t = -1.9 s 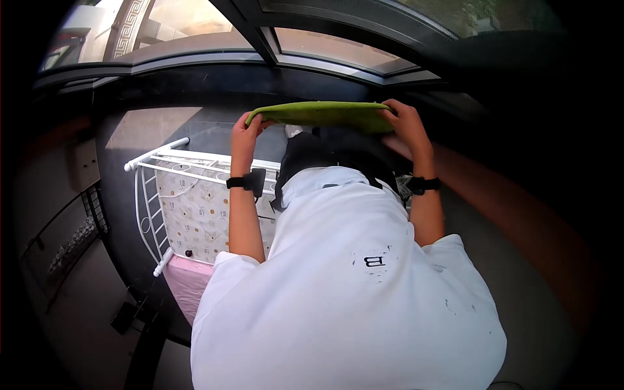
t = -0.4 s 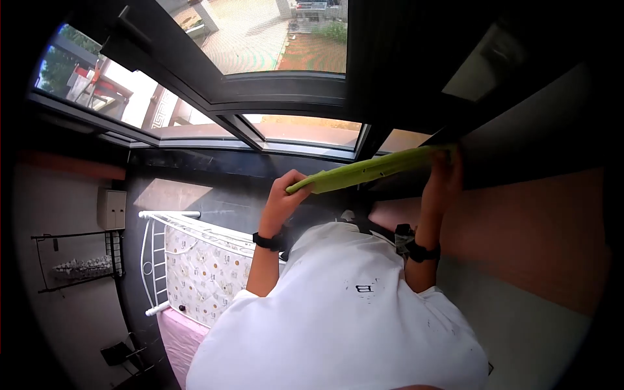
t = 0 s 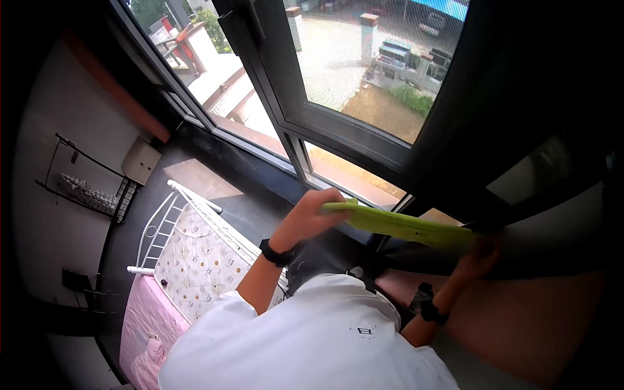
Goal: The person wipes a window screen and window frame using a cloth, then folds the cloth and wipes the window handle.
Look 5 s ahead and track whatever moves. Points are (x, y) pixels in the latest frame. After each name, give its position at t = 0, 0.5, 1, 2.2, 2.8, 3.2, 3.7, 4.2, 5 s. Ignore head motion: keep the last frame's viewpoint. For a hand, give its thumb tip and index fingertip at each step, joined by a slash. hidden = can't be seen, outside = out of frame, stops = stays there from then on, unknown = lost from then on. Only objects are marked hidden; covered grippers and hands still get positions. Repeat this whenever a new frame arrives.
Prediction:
green cloth: (402, 226) (375, 235) (355, 229) (367, 238) (400, 253) (393, 260) (390, 258) (384, 259) (390, 269)
left hand: (346, 214)/(345, 210) (343, 190)/(341, 201) (334, 206)/(333, 215) (350, 217)/(360, 220) (372, 215)/(394, 225) (383, 236)/(391, 239) (380, 242)/(385, 235) (376, 251)/(381, 244) (382, 264)/(393, 258)
right hand: (484, 236)/(495, 230) (422, 261)/(425, 256) (381, 247)/(383, 227) (402, 238)/(411, 217) (427, 247)/(433, 238) (413, 269)/(405, 258) (410, 266)/(406, 258) (397, 271)/(399, 262) (400, 283)/(404, 274)

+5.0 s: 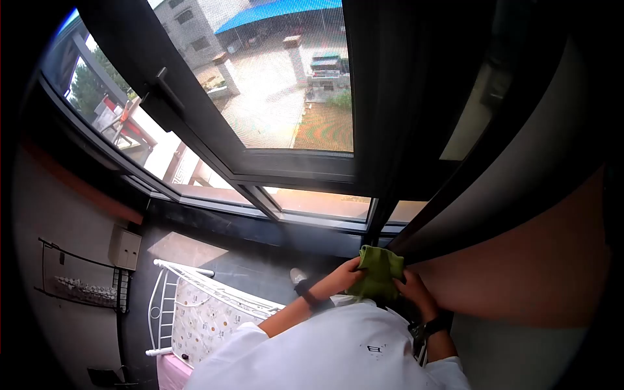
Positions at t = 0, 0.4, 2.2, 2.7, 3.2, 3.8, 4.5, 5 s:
green cloth: (377, 273) (372, 257) (374, 272) (375, 262) (411, 271) (421, 253) (445, 228) (443, 221)
left hand: (366, 273)/(375, 262) (360, 263)/(368, 248) (356, 289)/(367, 274) (354, 271)/(359, 258) (365, 266)/(370, 259) (379, 254)/(386, 238) (421, 261)/(437, 238) (415, 244)/(426, 223)
right hand: (394, 281)/(396, 272) (390, 265)/(393, 259) (396, 264)/(391, 250) (414, 278)/(412, 266) (457, 257)/(448, 260) (452, 256)/(459, 235) (457, 208)/(475, 196) (463, 216)/(477, 191)

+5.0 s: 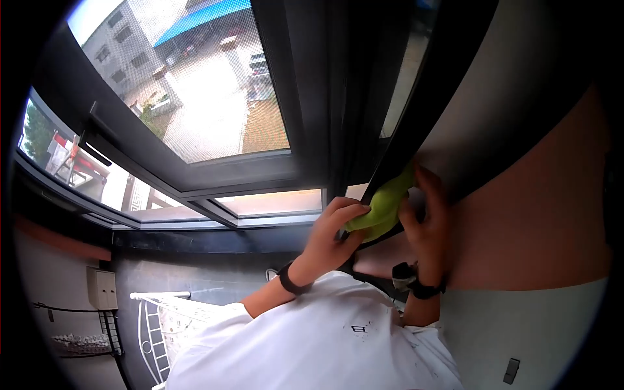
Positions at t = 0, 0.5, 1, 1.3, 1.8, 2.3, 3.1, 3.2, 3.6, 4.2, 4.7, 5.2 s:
green cloth: (384, 205) (413, 203) (406, 198) (391, 182) (386, 184) (381, 188) (407, 208) (408, 211) (383, 230) (211, 211) (112, 178) (99, 158)
left hand: (361, 232)/(366, 210) (392, 244)/(401, 216) (380, 231)/(380, 197) (359, 196)/(361, 166) (356, 189)/(360, 163) (347, 187)/(351, 161) (367, 237)/(381, 219) (383, 252)/(392, 232) (361, 282)/(351, 274) (207, 239)/(195, 218) (107, 191)/(98, 182) (88, 161)/(88, 154)
right hand: (405, 196)/(415, 168) (435, 174)/(438, 159) (441, 161)/(443, 146) (437, 157)/(442, 136) (426, 164)/(431, 145) (413, 173)/(419, 158) (431, 191)/(436, 181) (432, 196)/(437, 185) (401, 222)/(417, 207) (218, 190)/(222, 172) (124, 169)/(124, 155) (107, 155)/(102, 141)

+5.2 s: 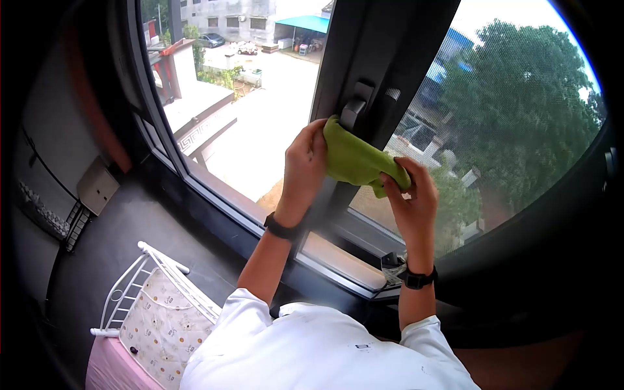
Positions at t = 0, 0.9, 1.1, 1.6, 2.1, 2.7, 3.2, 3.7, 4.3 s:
green cloth: (359, 160) (359, 170) (358, 170) (357, 170) (349, 188) (354, 183) (366, 158) (372, 142) (369, 155)
left hand: (326, 136)/(321, 121) (359, 138)/(348, 137) (360, 136)/(349, 137) (360, 135)/(349, 135) (352, 157)/(344, 151) (353, 145)/(343, 144) (363, 125)/(346, 113) (355, 125)/(346, 116) (345, 178)/(328, 168)
right hand: (387, 180)/(398, 162) (363, 197)/(377, 194) (366, 193)/(381, 193) (361, 194)/(372, 192) (360, 214)/(371, 215) (359, 210)/(368, 195) (372, 188)/(392, 172) (390, 144)/(409, 129) (401, 140)/(408, 117)

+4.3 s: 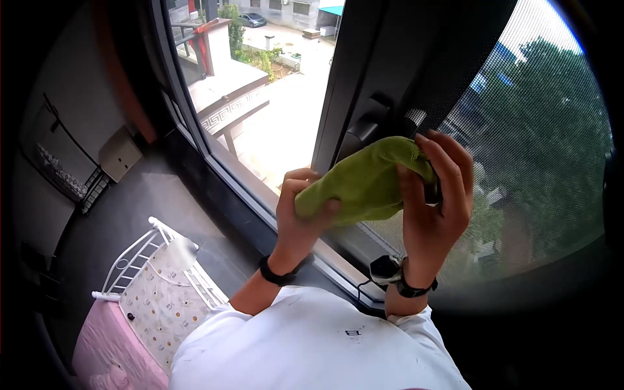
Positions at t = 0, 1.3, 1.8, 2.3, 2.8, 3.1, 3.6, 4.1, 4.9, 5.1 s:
green cloth: (365, 181) (346, 185) (346, 182) (348, 178) (341, 186) (347, 183) (354, 184) (345, 199) (335, 175) (332, 166)
left hand: (336, 201)/(320, 186) (323, 229)/(321, 207) (323, 224)/(318, 199) (326, 223)/(323, 192) (330, 238)/(329, 199) (331, 235)/(337, 199) (342, 241)/(360, 212) (339, 240)/(349, 208) (339, 232)/(346, 205) (322, 214)/(322, 189)
right hand: (407, 170)/(419, 144) (384, 164)/(384, 136) (377, 161)/(381, 132) (385, 156)/(389, 121) (367, 168)/(381, 133) (369, 162)/(386, 126) (374, 160)/(381, 127) (374, 176)/(385, 155) (364, 162)/(373, 136) (367, 161)/(379, 145)

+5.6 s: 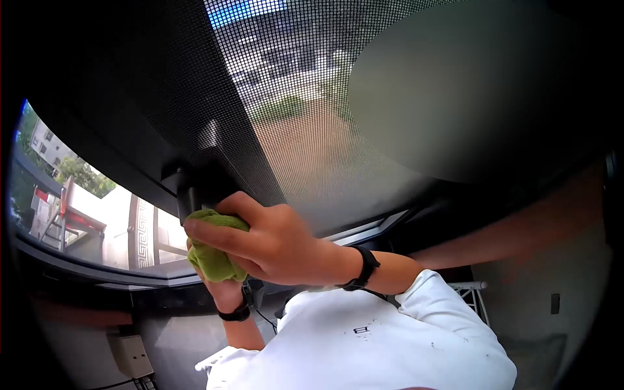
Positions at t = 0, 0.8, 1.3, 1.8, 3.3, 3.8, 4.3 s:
green cloth: (215, 252) (250, 250) (237, 252) (229, 273) (236, 261) (232, 253) (249, 257)
left hand: (221, 253)/(204, 237) (229, 242)/(225, 223) (234, 246)/(234, 232) (244, 301)/(240, 275) (238, 280)/(234, 262) (211, 254)/(211, 243) (232, 249)/(226, 234)
right hand: (222, 252)/(201, 226) (264, 248)/(278, 231) (229, 248)/(237, 242) (197, 224)/(200, 212) (215, 218)/(225, 207) (258, 190)/(257, 191) (271, 238)/(276, 225)

